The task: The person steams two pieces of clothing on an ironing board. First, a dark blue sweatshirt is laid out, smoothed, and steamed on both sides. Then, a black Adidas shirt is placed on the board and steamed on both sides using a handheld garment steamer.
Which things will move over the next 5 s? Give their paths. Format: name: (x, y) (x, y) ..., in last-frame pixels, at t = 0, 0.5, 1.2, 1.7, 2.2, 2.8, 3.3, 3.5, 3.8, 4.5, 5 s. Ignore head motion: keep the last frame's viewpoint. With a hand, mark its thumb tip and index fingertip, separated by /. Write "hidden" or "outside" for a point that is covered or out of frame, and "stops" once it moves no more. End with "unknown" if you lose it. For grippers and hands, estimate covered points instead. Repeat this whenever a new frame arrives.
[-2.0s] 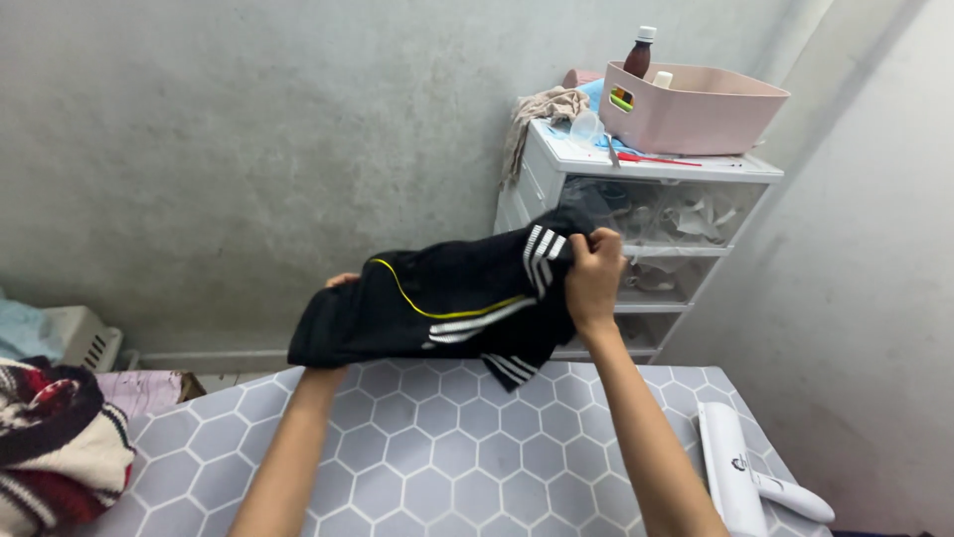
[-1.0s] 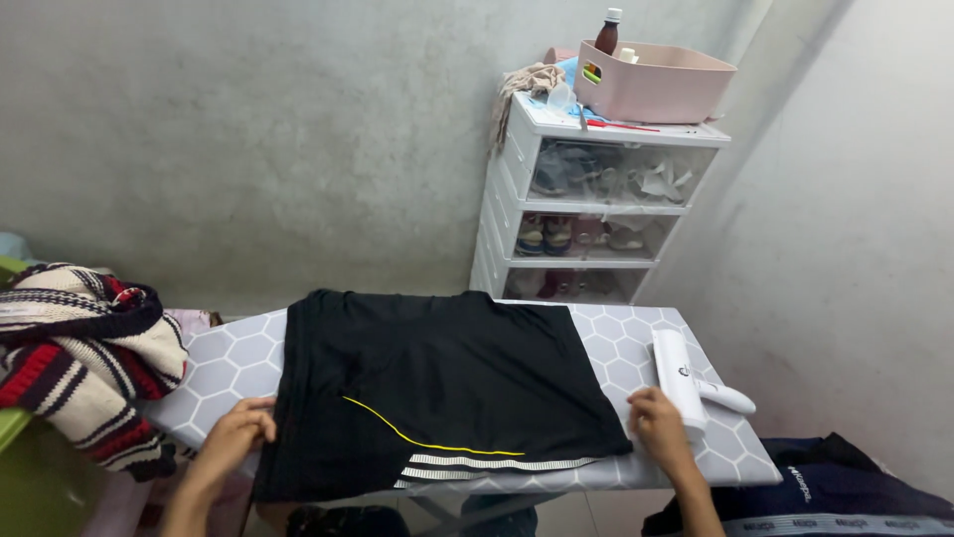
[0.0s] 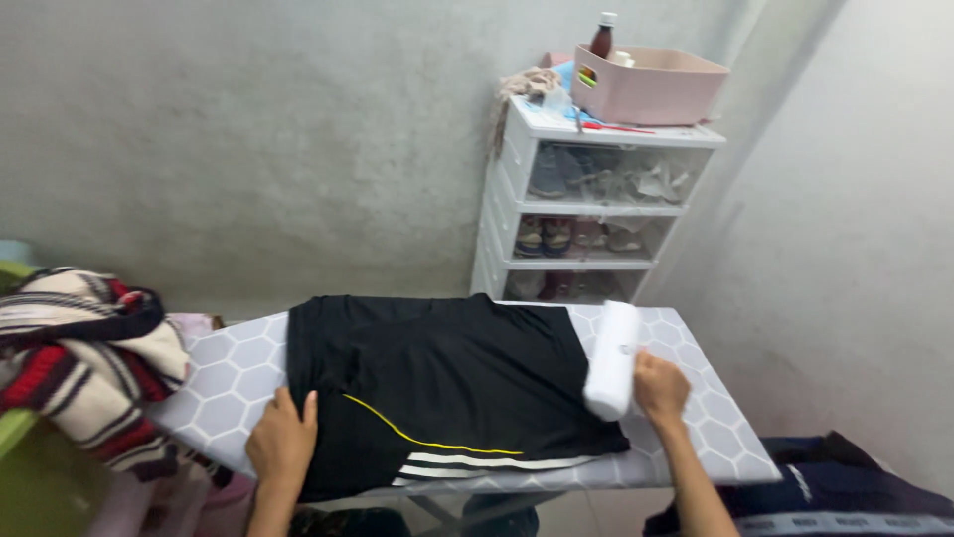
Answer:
white handheld garment steamer: (619, 361) (339, 406) (584, 390) (377, 375) (549, 344) (403, 374) (590, 338) (520, 339) (449, 394) (503, 377) (564, 405)
left hand: (313, 394)/(287, 400) (299, 400)/(285, 401) (296, 407)/(276, 402) (335, 386)/(324, 356) (318, 395)/(309, 361) (354, 376)/(341, 351) (353, 379)/(344, 352) (380, 389)/(374, 360) (406, 390)/(398, 361) stops
right hand: (640, 348)/(639, 367) (342, 374)/(366, 389) (598, 369)/(608, 388) (384, 340)/(405, 351) (552, 321)/(560, 327) (413, 338)/(429, 341) (603, 312)/(618, 324) (535, 314)/(550, 332) (465, 362)/(480, 375) (522, 351)/(535, 360) (580, 378)/(590, 393)

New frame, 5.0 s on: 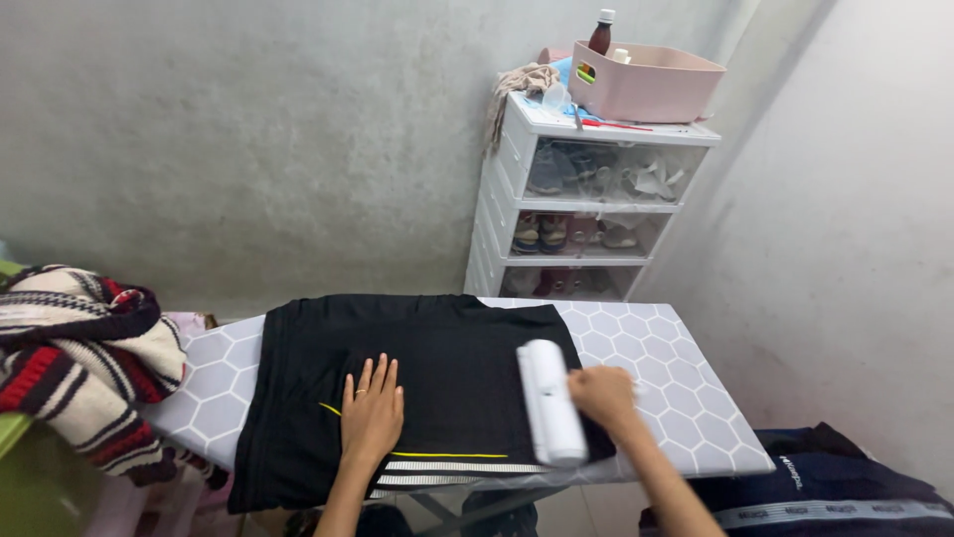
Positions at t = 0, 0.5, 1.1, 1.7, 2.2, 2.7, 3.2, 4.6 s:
white handheld garment steamer: (558, 400) (497, 364) (567, 334) (425, 344) (600, 339) (448, 374) (626, 378) (344, 373)
left hand: (399, 389)/(391, 362) (411, 361)/(399, 339) (405, 355)/(391, 330) (402, 357)/(391, 331) (404, 357)/(392, 331) (397, 367)/(388, 341) (403, 377)/(389, 348) (315, 388)/(302, 359)
right hand: (573, 373)/(583, 388) (513, 334)/(527, 343) (578, 311)/(584, 317) (440, 313)/(451, 317) (610, 315)/(621, 324) (463, 343)/(470, 348) (640, 355)/(650, 361) (365, 339)/(379, 339)

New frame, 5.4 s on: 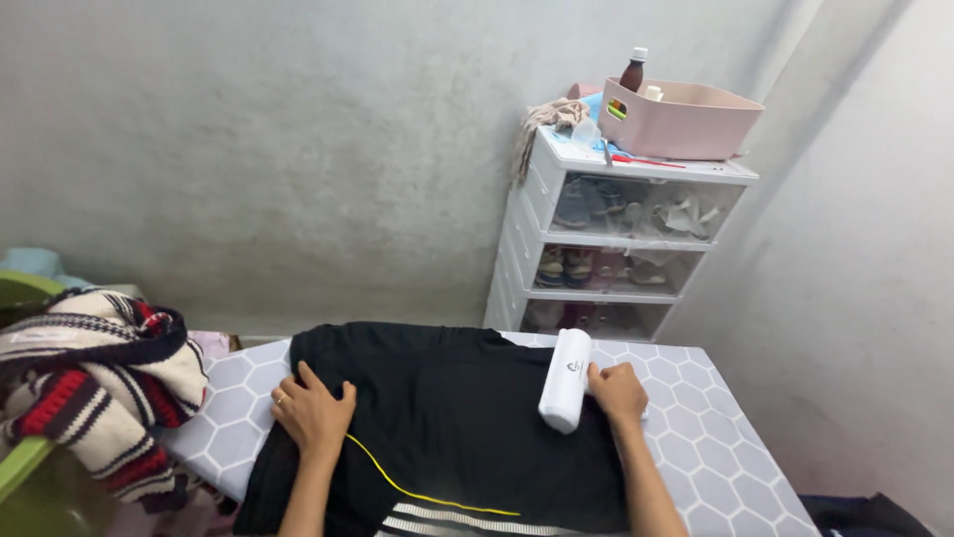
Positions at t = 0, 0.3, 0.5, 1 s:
black garment with white stripes and yellow piping: (443, 428) (442, 432) (434, 437) (395, 458)
white handheld garment steamer: (569, 379) (555, 380) (551, 399) (580, 504)
left hand: (347, 387)/(302, 365) (343, 384)/(314, 365) (340, 395)/(319, 372) (293, 495)/(252, 447)
right hand: (593, 367)/(602, 381) (576, 366)/(581, 367) (571, 382)/(573, 395) (600, 466)/(608, 494)

